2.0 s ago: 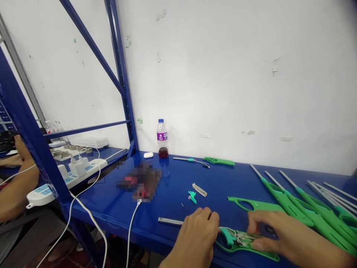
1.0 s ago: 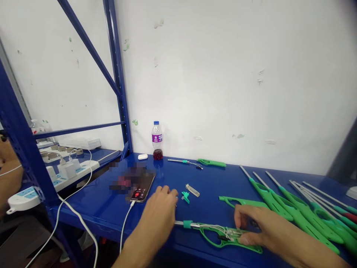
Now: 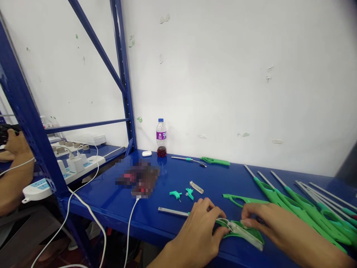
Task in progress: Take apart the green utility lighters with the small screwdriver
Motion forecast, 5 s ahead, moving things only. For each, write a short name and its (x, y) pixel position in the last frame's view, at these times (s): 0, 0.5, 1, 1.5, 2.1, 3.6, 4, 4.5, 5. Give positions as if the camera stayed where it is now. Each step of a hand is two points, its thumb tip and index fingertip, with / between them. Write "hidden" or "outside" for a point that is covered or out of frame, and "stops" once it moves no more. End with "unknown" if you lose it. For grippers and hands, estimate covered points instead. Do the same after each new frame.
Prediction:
green lighter casing half (hollow shell): (235, 234) (231, 225) (238, 226) (233, 229) (230, 224) (223, 225) (221, 224) (221, 224) (229, 227)
clear fuel tank: (245, 235) (235, 222) (237, 211) (231, 205) (253, 182) (226, 199) stops
metal nozzle tube with teal collar and wires: (181, 214) (180, 211) (181, 212) (178, 214) (175, 217) (189, 218) (193, 214) (200, 211) (198, 163)
left hand: (227, 231)/(229, 222) (223, 222)/(229, 220) (222, 220)/(228, 216) (214, 213)/(221, 226) (211, 211)/(219, 215) (192, 202)/(196, 202) (190, 212)/(201, 216) (197, 207)/(204, 215) (196, 162)/(197, 165)
right hand: (243, 220)/(245, 228) (240, 225)/(237, 224) (241, 203)/(248, 222) (234, 195)/(237, 209) (259, 177)/(251, 182) (228, 216)/(227, 206) (236, 236)/(233, 223) (237, 237)/(235, 225) (251, 250)/(247, 230)

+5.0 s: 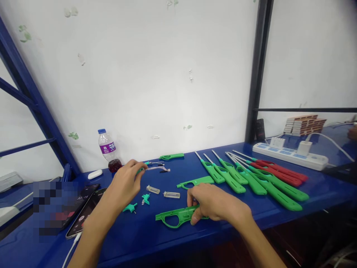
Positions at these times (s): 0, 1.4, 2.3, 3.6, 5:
green lighter casing half (hollow shell): (181, 216) (189, 211) (189, 211) (182, 217) (184, 214)
green lighter casing half (cover): (196, 182) (195, 185) (187, 193) (180, 212) (183, 209)
left hand: (143, 169)/(147, 170) (166, 203)/(172, 197) (154, 213)/(160, 212) (163, 220)/(164, 219) (163, 217)/(164, 218)
right hand: (196, 227)/(192, 212) (198, 189)/(196, 181) (190, 204)/(191, 194) (192, 222)/(187, 206) (192, 218)/(190, 204)

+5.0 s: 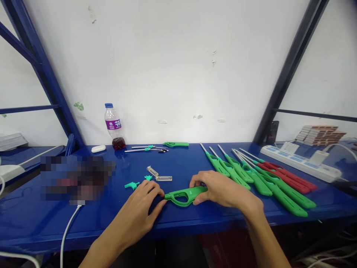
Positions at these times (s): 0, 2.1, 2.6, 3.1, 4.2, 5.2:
green lighter casing half (hollow shell): (187, 199) (181, 151) stops
green lighter casing half (cover): (188, 195) (181, 149) stops
green utility lighter: (219, 166) (215, 165) (218, 164) (178, 197) (168, 197) (168, 198)
small red-handled screwdriver: hidden hidden (221, 157) (208, 171) (199, 168) (198, 173)
left hand: (165, 199)/(166, 200) (159, 195)/(166, 193) (159, 194)/(168, 190) (157, 203)/(167, 196) (153, 203)/(155, 201) (153, 204)/(155, 200)
right hand: (193, 204)/(192, 191) (209, 158)/(212, 153) (206, 165)/(212, 162) (188, 175)/(189, 183) (197, 144)/(195, 167) (188, 151)/(201, 165)

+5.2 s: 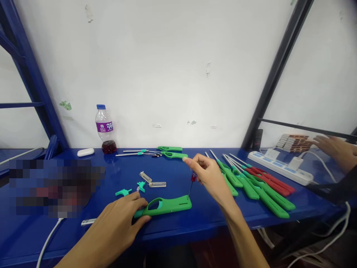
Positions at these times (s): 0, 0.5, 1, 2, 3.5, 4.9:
green utility lighter: (163, 205) (164, 204) (167, 197) stops
small red-handled screwdriver: (193, 179) (192, 182) (196, 173) stops
left hand: (145, 212)/(148, 208) (150, 211)/(150, 210) (155, 202)/(155, 197) stops
right hand: (184, 157)/(196, 172) (185, 170)/(176, 171) (193, 158)/(189, 164) (196, 157)/(195, 159) (198, 161)/(197, 161) (194, 158)/(191, 162)

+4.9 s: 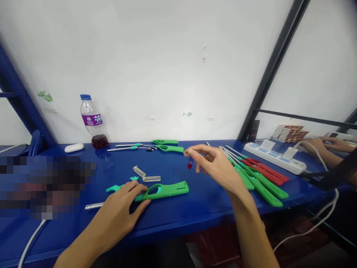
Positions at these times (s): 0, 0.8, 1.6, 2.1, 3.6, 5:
left hand: (149, 198)/(148, 192) (148, 207)/(147, 197) (148, 206)/(147, 198) (148, 206)/(147, 197) (147, 197)/(148, 193) (148, 197)/(148, 193)
right hand: (187, 151)/(184, 155) (191, 153)/(191, 162) (186, 153)/(188, 155) (191, 159)/(192, 156) (188, 149)/(182, 150) (187, 149)/(186, 154)

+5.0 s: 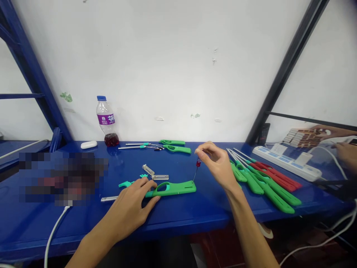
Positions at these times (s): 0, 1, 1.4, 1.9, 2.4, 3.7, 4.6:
green utility lighter: (170, 189) (170, 189) (170, 189) (169, 189) (172, 190) (189, 197) (175, 197)
small red-handled screwdriver: (198, 164) (197, 159) (205, 166) (201, 175) (196, 167) (202, 185) (183, 193)
left hand: (158, 193)/(158, 190) (158, 193)/(158, 189) (158, 193)/(158, 189) (158, 193)/(158, 188) (158, 195)/(159, 191) (161, 200)/(170, 193) (156, 199)/(166, 195)
right hand: (198, 149)/(196, 154) (193, 156)/(193, 155) (194, 172)/(193, 171) (194, 183)/(193, 185) (186, 172)/(187, 175) (186, 210)/(199, 201) (163, 211)/(167, 199)

